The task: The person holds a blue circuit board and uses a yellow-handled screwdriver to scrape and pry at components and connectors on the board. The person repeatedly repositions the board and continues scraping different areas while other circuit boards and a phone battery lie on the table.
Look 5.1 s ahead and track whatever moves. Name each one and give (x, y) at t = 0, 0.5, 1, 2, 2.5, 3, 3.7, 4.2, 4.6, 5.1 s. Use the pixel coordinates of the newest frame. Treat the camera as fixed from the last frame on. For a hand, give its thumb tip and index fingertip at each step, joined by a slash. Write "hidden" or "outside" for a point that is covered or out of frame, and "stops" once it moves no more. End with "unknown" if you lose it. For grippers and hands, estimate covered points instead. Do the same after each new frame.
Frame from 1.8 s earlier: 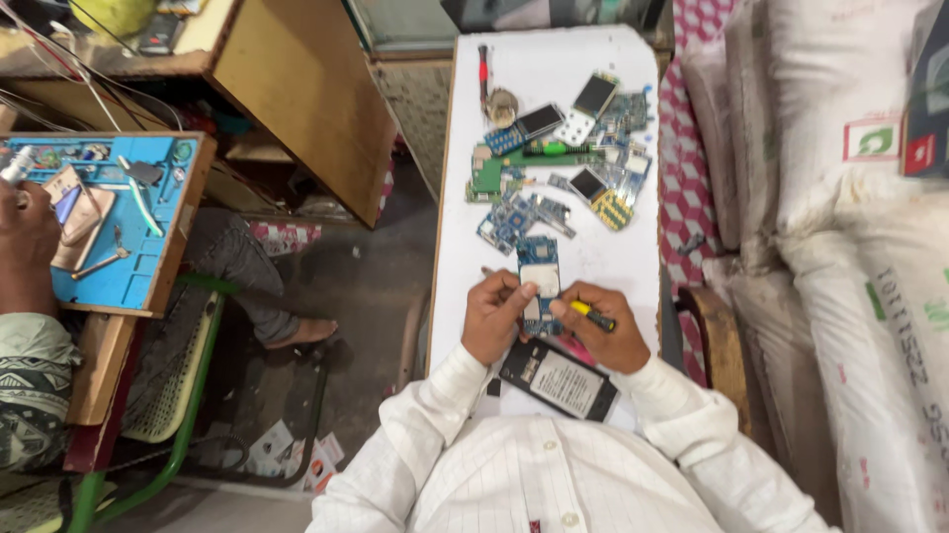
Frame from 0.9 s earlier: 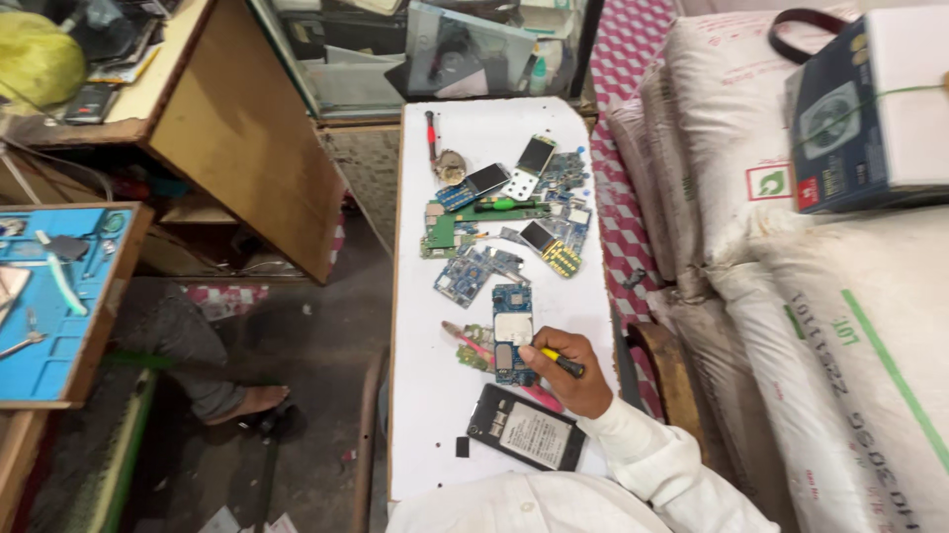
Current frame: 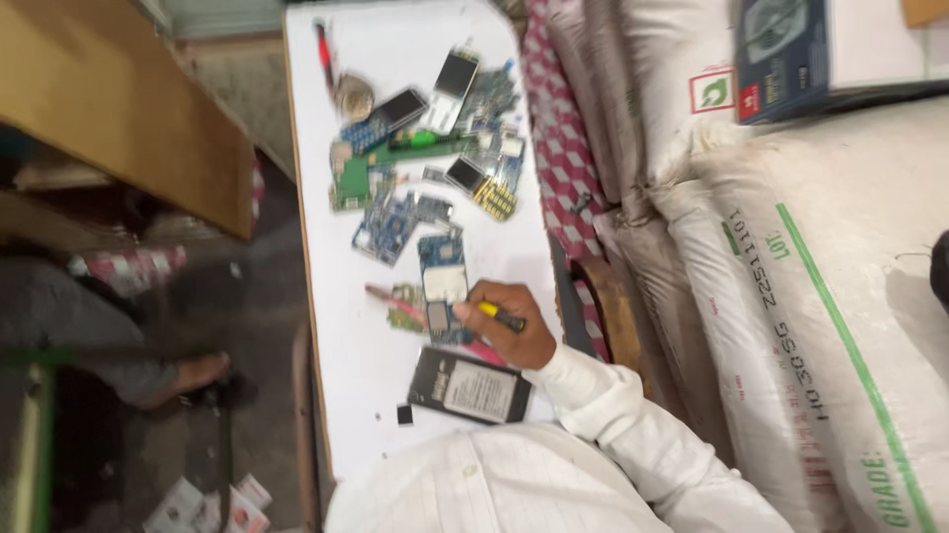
blue circuit board with white shield: (445, 287) (448, 274) (450, 274) (422, 283) (426, 275) (425, 265) (428, 271) (419, 270) (425, 273) (403, 297)
yellow-handled screwdriver: (492, 311) (493, 297) (494, 298) (482, 310) (488, 307) (485, 309) (485, 314) (487, 317) (487, 317) (477, 327)
right hand: (463, 311)/(475, 327) (462, 295)/(468, 311) (464, 295)/(468, 310) (451, 313)/(455, 323) (458, 307)/(456, 316) (454, 316)/(457, 318) (453, 321)/(458, 322) (460, 316)/(453, 318) (459, 317)/(455, 319) (446, 333)/(447, 334)

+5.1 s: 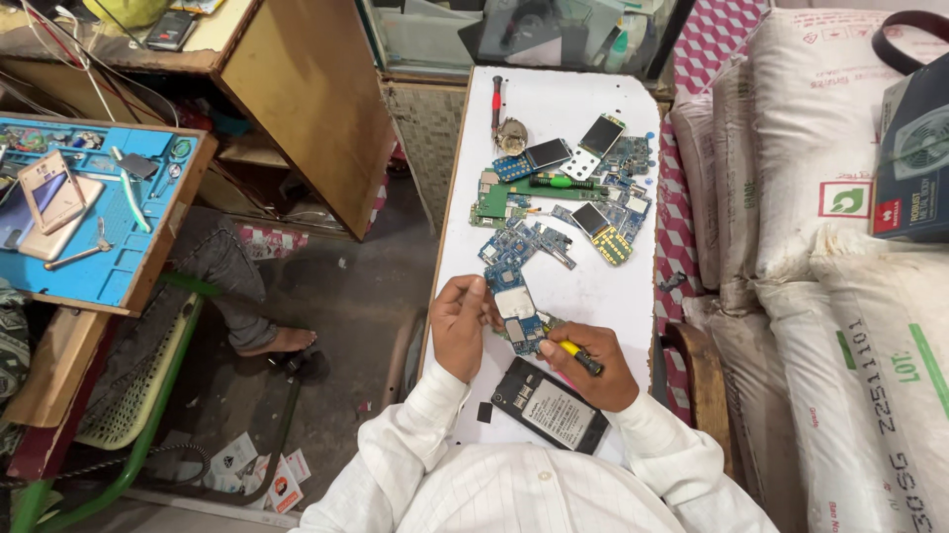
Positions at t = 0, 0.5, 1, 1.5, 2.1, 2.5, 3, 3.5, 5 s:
yellow-handled screwdriver: (574, 351) (572, 351) (574, 352) (574, 352) (584, 345) (581, 348) (582, 349) (584, 350) (604, 337)
left hand: (478, 285)/(489, 285) (484, 285)/(493, 285) (483, 286)/(490, 290) (483, 286)/(489, 291) (506, 304)/(515, 295) (507, 303)/(517, 301) (505, 306)/(512, 304) (505, 308)/(514, 305) (505, 306)/(511, 293)
right hand: (545, 347)/(543, 350) (545, 348)/(542, 352) (545, 350)/(544, 352) (546, 350)/(544, 353) (558, 339)/(551, 349) (555, 342)/(548, 351) (556, 342)/(547, 352) (558, 343)/(549, 354) (594, 335)/(584, 322)

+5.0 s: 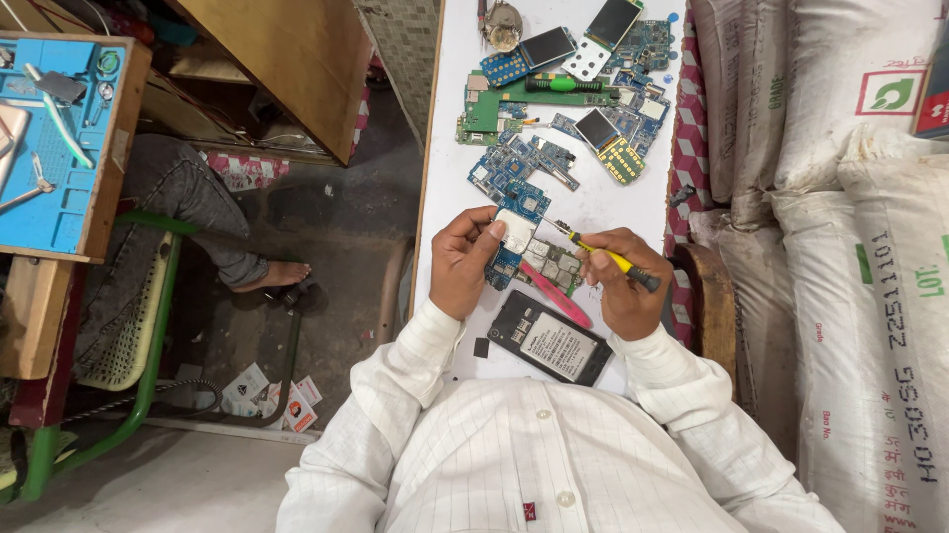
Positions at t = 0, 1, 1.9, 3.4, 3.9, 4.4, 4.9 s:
left hand: (499, 226)/(505, 212) (513, 236)/(515, 220) (515, 239)/(517, 223) (498, 229)/(503, 216) (496, 230)/(502, 218) (502, 233)/(506, 220) (510, 239)/(513, 224)

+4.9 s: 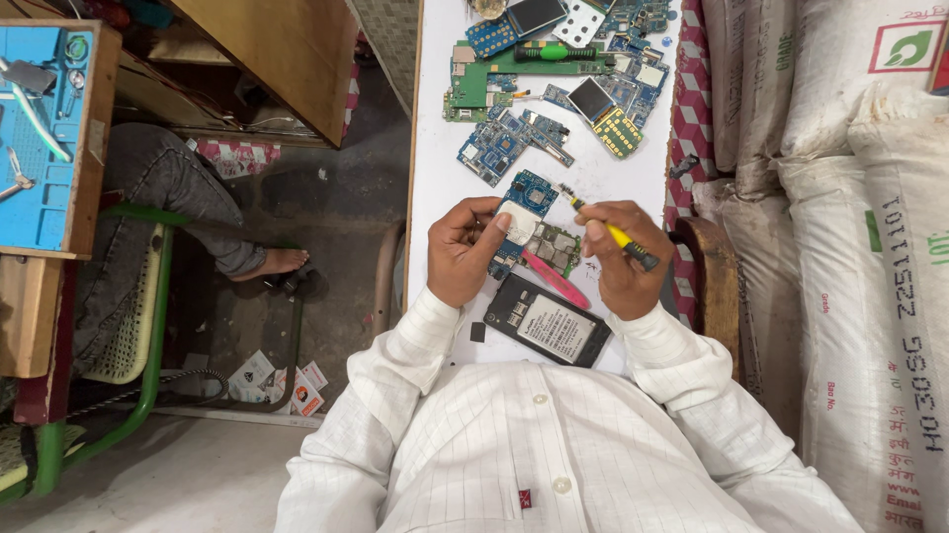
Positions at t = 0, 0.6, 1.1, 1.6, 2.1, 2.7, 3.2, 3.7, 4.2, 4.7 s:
yellow-handled screwdriver: (615, 234) (608, 240) (613, 237) (616, 238) (619, 238) (589, 249) (577, 252) (570, 254) (587, 247) (589, 248)
left hand: (504, 220)/(507, 204) (510, 223)/(511, 208) (507, 221)/(509, 207) (507, 222)/(510, 207) (505, 221)/(508, 207) (508, 225)/(497, 212) (516, 229)/(501, 223) (512, 225)/(499, 217) (497, 217)/(494, 203) (496, 218)/(495, 203)
right hand: (592, 227)/(586, 215) (586, 233)/(581, 221) (592, 230)/(586, 218) (593, 232)/(587, 220) (599, 231)/(591, 218) (570, 248)/(567, 227) (557, 250)/(556, 227) (550, 252)/(549, 230) (567, 244)/(564, 223) (571, 244)/(567, 226)

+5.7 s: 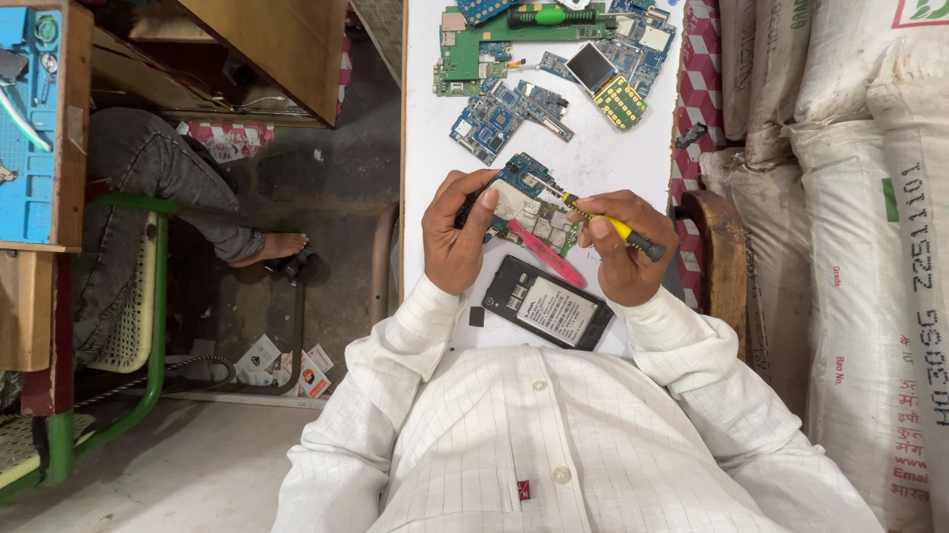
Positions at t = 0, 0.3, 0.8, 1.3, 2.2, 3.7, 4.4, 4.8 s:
blue circuit board with white shield: (512, 203) (508, 202) (502, 195) (503, 195) (498, 196) (492, 172) (517, 188) (521, 183)
yellow-handled screwdriver: (612, 224) (617, 225) (593, 230) (593, 223) (614, 213) (603, 195) (582, 218) (569, 222)
left hand: (492, 195)/(499, 175) (489, 195)/(495, 178) (489, 191)/(479, 166) (491, 192)/(482, 167) (485, 188)/(482, 163) (478, 171)/(468, 154) (502, 191)/(479, 135) (506, 190)/(488, 139)
right hand: (599, 220)/(586, 206) (602, 218)/(589, 206) (571, 227)/(568, 209) (571, 217)/(568, 199) (596, 209)/(583, 195) (587, 194)/(579, 172) (567, 223)/(566, 193) (555, 223)/(548, 194)

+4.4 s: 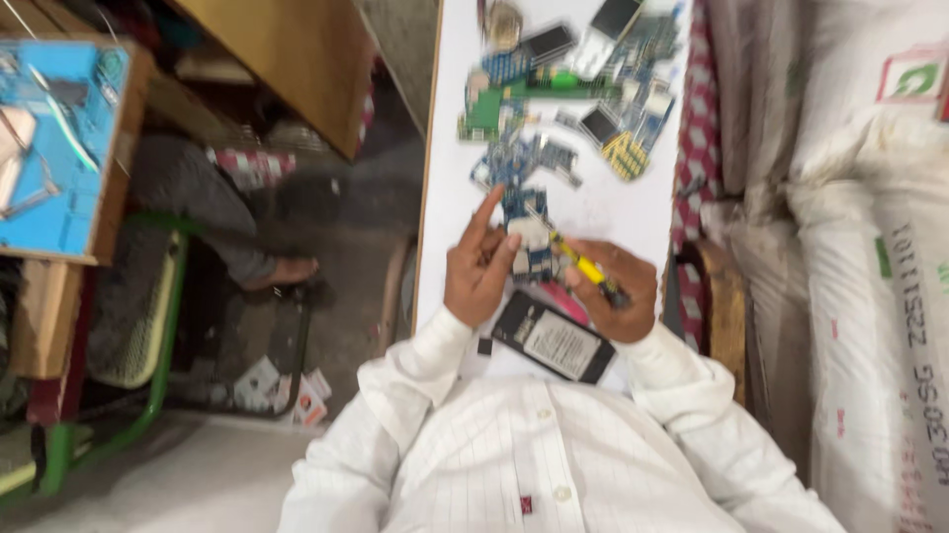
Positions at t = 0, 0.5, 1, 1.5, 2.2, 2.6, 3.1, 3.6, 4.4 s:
blue circuit board with white shield: (528, 237) (531, 233) (522, 227) (523, 228) (506, 217) (502, 214) (516, 209) (528, 216) (520, 210)
yellow-handled screwdriver: (587, 268) (575, 272) (593, 260) (617, 262) (590, 269) (593, 274) (598, 265) (596, 273) (597, 275)
left hand: (514, 239)/(495, 188) (517, 239)/(503, 192) (508, 234)/(495, 190) (507, 236)/(492, 192) (492, 222)/(474, 186) (489, 222)/(469, 185) (512, 241)/(475, 181) (528, 252)/(491, 186) (503, 230)/(498, 189)
right hand: (573, 272)/(573, 245) (562, 272)/(556, 245) (576, 261)/(570, 235) (591, 255)/(592, 240) (566, 267)/(562, 252) (568, 269)/(564, 258) (573, 260)/(568, 248) (570, 267)/(568, 253) (569, 270)/(566, 260)

